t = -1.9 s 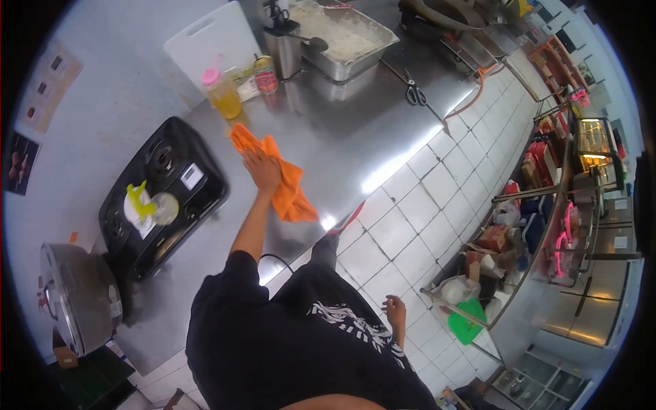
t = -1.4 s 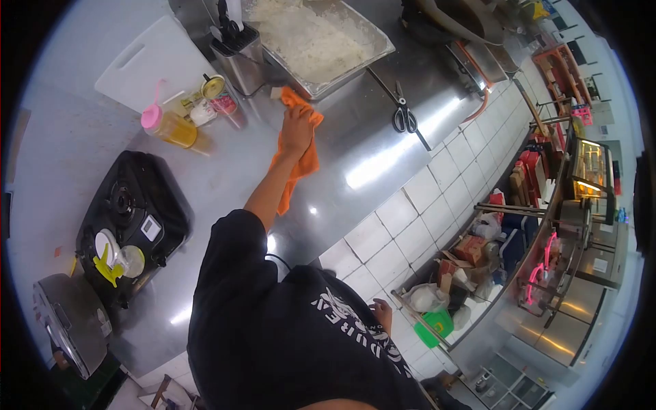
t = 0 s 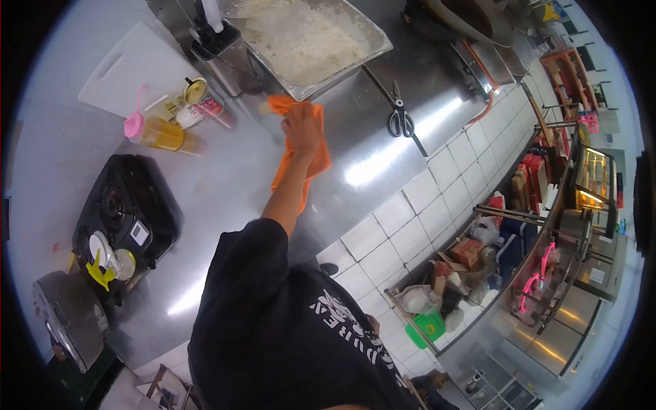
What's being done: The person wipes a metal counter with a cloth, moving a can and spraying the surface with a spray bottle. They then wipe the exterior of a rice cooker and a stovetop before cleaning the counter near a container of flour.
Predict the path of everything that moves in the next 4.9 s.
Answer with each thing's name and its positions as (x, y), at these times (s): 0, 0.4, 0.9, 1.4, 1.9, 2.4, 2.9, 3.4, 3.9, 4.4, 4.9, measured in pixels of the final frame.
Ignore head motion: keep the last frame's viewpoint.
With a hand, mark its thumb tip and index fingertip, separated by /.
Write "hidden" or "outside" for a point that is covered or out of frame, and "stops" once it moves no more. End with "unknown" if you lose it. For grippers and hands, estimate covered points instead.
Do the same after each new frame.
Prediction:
orange cloth: (305, 149) (320, 143) (333, 138) (345, 134) (341, 188) (406, 259) (327, 172) (319, 172) (322, 183) stops
left hand: (321, 115)/(313, 106) (334, 109)/(319, 101) (342, 113)/(327, 106) (358, 108)/(348, 92) (376, 179)/(377, 173) (403, 221)/(409, 221) (350, 168)/(351, 159) (346, 154)/(340, 146) (351, 154)/(342, 153) (353, 153)/(342, 149) (351, 163)/(340, 156)
right hand: (368, 318)/(364, 314) (368, 319)/(365, 316) (369, 325)/(366, 321) (365, 324)/(362, 321) (362, 322)/(359, 318) (377, 318)/(373, 314) (360, 328)/(356, 324) stops

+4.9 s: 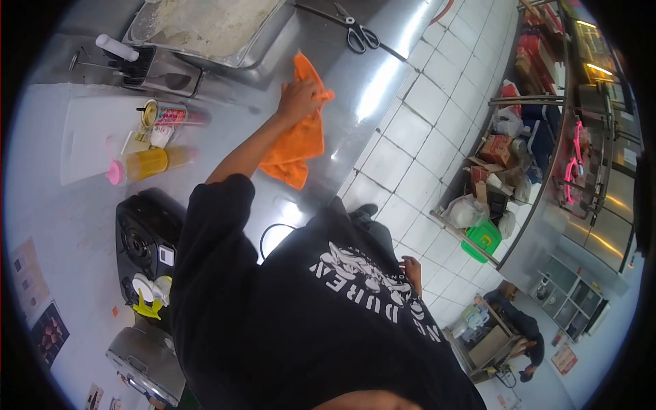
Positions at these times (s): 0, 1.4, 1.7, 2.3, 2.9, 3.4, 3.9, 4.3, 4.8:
orange cloth: (299, 128) (341, 122) (354, 118) (354, 110) (412, 217) (296, 107) (301, 112) (314, 118) (281, 113)
left hand: (324, 98)/(311, 96) (364, 111)/(365, 112) (381, 97)/(374, 96) (381, 85)/(373, 84) (428, 203)/(424, 203) (288, 98)/(283, 87) (303, 93)/(297, 87) (316, 99)/(309, 91) (266, 85)/(253, 83)

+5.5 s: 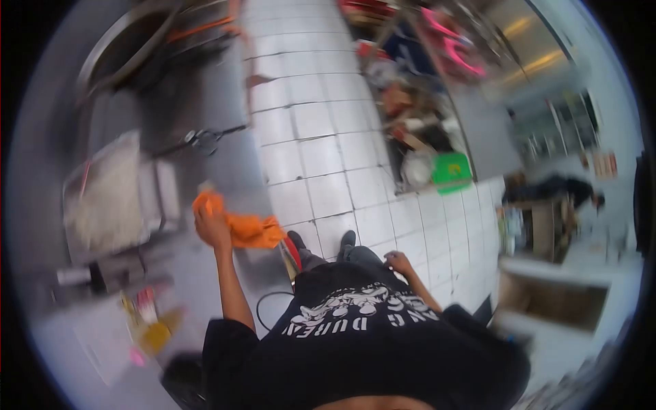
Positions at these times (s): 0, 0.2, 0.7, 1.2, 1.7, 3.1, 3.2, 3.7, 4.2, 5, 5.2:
orange cloth: (238, 223) (300, 218) (414, 209) (465, 222) (468, 206) (272, 92) (250, 87) (197, 101) (121, 117) (314, 46) (251, 50)
black and white kitchen scissors: (201, 140) (201, 140) (201, 140) (201, 140) (201, 140) (201, 140) (195, 140) (192, 221) (193, 236) stops
left hand: (228, 206)/(222, 200) (306, 209)/(304, 205) (417, 209)/(406, 191) (431, 220)/(426, 208) unknown
right hand: (386, 255)/(384, 257) (386, 254)/(386, 254) (436, 213)/(435, 213) (464, 199)/(463, 200) (481, 192)/(479, 190) (276, 50)/(259, 64) (245, 54)/(238, 66) (187, 122)/(182, 109) (111, 130)/(108, 127) (286, 61)/(285, 62) (233, 44)/(229, 46)

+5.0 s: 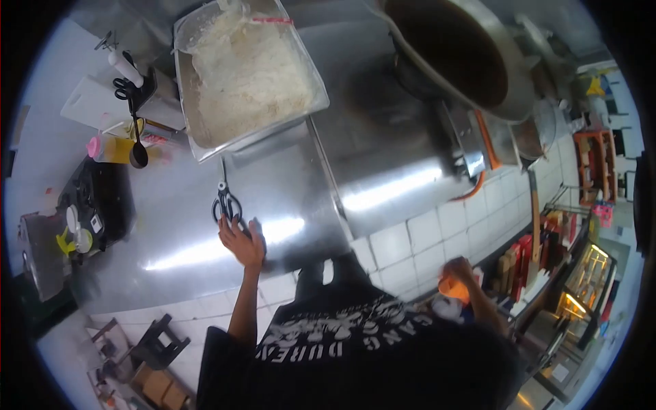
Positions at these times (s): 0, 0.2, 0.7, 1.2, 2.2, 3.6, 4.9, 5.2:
orange cloth: (454, 288) (447, 237) (331, 135) (461, 271) (479, 170) (468, 158) (365, 80) (334, 128)
right hand: (438, 258)/(438, 254) (457, 211)/(455, 203) (319, 148)/(324, 125) (445, 248)/(442, 246) (474, 171)/(475, 163) (454, 154)/(458, 151) (349, 85)/(349, 68) (326, 143)/(322, 128)

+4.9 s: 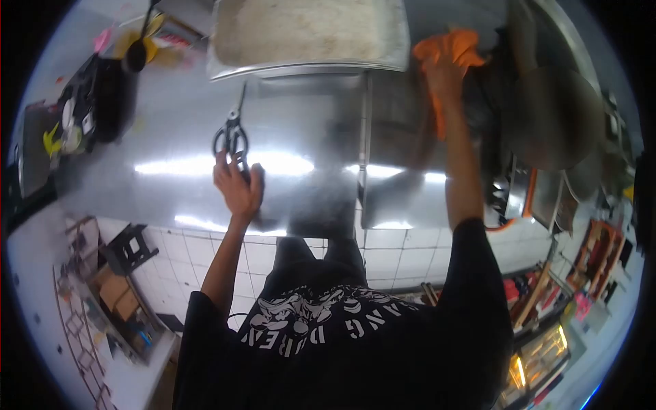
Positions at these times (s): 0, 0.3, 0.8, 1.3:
orange cloth: (448, 61) (397, 99) (383, 138) (335, 236)
left hand: (256, 166)/(236, 153) (252, 167)/(234, 155) (226, 200)/(219, 194) (206, 213)/(205, 205)
right hand: (428, 58)/(436, 41) (380, 112)/(381, 92) (348, 141)/(354, 121) (328, 255)/(331, 243)

